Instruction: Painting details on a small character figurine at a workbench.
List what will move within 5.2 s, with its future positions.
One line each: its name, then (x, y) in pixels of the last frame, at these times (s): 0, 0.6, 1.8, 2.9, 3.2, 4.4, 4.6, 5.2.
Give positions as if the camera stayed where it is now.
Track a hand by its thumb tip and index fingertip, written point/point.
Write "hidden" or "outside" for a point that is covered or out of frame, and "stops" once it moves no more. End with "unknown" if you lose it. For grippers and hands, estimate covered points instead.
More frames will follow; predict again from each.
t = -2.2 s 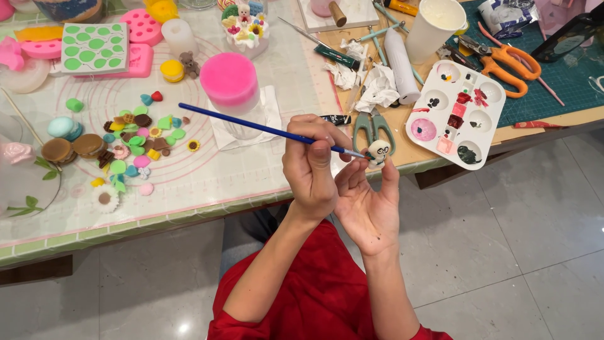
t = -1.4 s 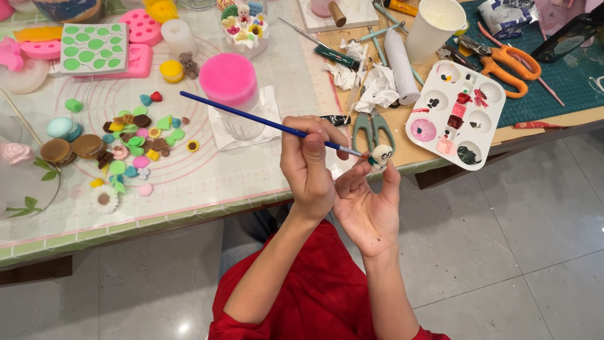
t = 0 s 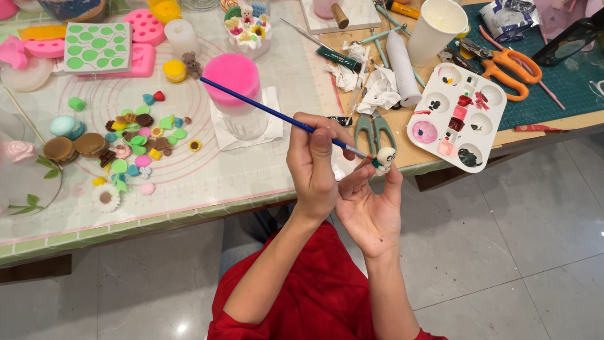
blue paintbrush: (285, 118) (263, 129) (275, 158) (315, 171) stops
small white character figurine: (384, 161) (377, 144) (364, 109) (351, 105) stops
left hand: (322, 130)/(331, 134) (294, 134)/(305, 132) (308, 140)/(303, 136) (332, 143)/(330, 139) (334, 145)/(331, 140) (331, 144)/(331, 138) stops
right hand: (394, 167)/(374, 155) (386, 153)/(369, 146) (373, 118)/(362, 114) (361, 115)/(344, 109) (361, 115)/(344, 109) (359, 116)/(346, 112) stops

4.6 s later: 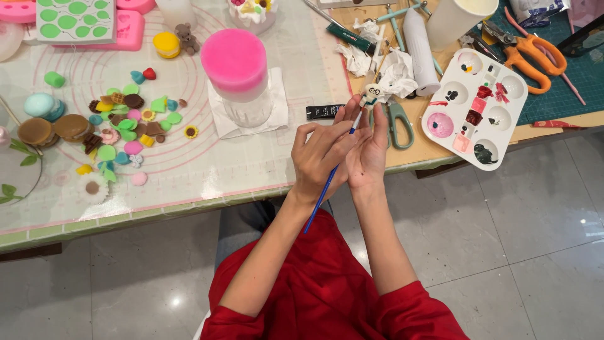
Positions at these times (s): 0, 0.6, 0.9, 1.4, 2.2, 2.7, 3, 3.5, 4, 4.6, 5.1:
blue paintbrush: (334, 170) (335, 169) (334, 169) (332, 169) (330, 176) (447, 109) (446, 107) (448, 107) (437, 133) (285, 140) (283, 128)
left hand: (349, 141)/(351, 134) (347, 140)/(352, 134) (352, 139)/(352, 132) (353, 139)/(353, 133) (364, 143)/(362, 141) (455, 118)/(450, 114) (453, 117)/(450, 112) (451, 119)/(449, 116) (475, 135)/(467, 131) (324, 123)/(316, 123) (321, 116)/(317, 116)

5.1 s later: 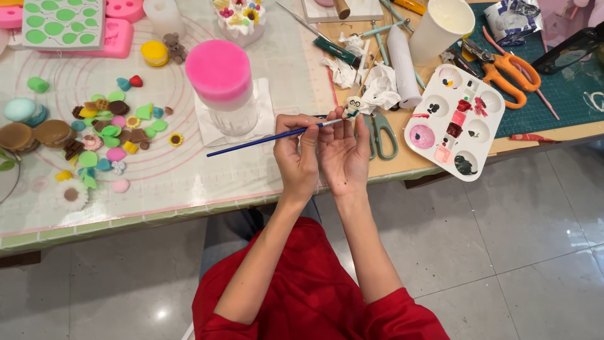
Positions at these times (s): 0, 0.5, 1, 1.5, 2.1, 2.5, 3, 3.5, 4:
blue paintbrush: (277, 136) (280, 138) (280, 141) (282, 142) (287, 148) (291, 152) (298, 157) stops
left hand: (314, 125)/(311, 125) (316, 126)/(311, 126) (317, 127)/(311, 127) (317, 128)/(312, 128) (322, 129)/(317, 129) (326, 131)/(322, 132) (331, 131)/(327, 133) stops

